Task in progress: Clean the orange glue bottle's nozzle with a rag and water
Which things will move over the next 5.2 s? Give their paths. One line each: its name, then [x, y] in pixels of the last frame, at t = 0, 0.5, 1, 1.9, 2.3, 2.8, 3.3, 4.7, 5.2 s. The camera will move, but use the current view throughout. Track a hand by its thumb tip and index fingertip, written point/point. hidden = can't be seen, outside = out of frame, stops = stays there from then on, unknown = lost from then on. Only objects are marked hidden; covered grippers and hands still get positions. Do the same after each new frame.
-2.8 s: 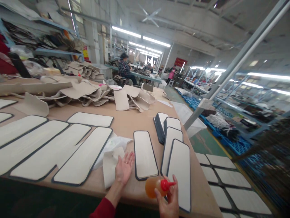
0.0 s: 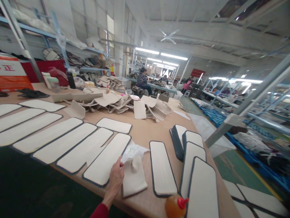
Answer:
orange glue bottle with red nozzle: [175, 206] [175, 206] [175, 206] [175, 206] [175, 206] [175, 206] [175, 206] [175, 206] [180, 211]
beige cloth rag: [134, 176] [138, 178] [158, 175] [151, 169] [149, 174] [151, 185] [155, 194] outside outside
left hand: [123, 166]/[124, 157] [135, 168]/[135, 168] [149, 173]/[151, 163] [150, 164]/[152, 173] [146, 162]/[153, 168] unknown

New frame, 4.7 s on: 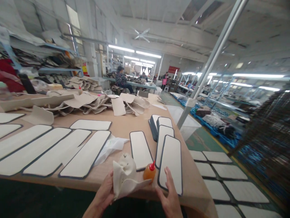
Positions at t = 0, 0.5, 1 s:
beige cloth rag: [126, 177] [132, 187] [143, 178]
left hand: [124, 168]/[124, 167] [132, 176]/[129, 174] [143, 164]/[141, 164]
right hand: [159, 184]/[165, 168] [153, 178]/[153, 163] [148, 177]/[152, 166]

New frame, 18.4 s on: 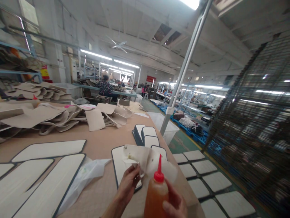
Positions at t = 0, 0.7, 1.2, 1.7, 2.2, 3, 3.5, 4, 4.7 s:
orange glue bottle with red nozzle: [156, 197] [155, 183] [148, 178] [144, 181] [138, 187] [137, 208] [137, 198] stops
beige cloth rag: [146, 162] [131, 170] [120, 176] [114, 170] [104, 177] [114, 180] [114, 183] [113, 189] [122, 197]
right hand: [168, 202]/[163, 177] [160, 182]/[164, 167] [149, 176]/[156, 163] [147, 177]/[161, 166] [139, 184]/[153, 179] [138, 212]/[151, 202] [137, 203]/[140, 204] [137, 204]/[138, 205] [139, 212]/[142, 203]

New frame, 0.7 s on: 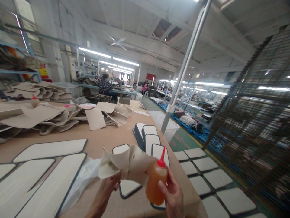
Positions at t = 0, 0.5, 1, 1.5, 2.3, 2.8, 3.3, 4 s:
orange glue bottle with red nozzle: [156, 182] [149, 177] [145, 180] [139, 185] [138, 205] [139, 196] stops
beige cloth rag: [132, 169] [121, 175] [115, 169] [104, 176] [114, 179] [115, 182] [114, 188] [124, 195]
right hand: [161, 181]/[165, 165] [150, 175]/[157, 162] [148, 175]/[162, 164] [140, 182]/[154, 177] [139, 209]/[153, 199] [139, 201]/[142, 202] [139, 202]/[139, 203] [141, 210]/[144, 200]

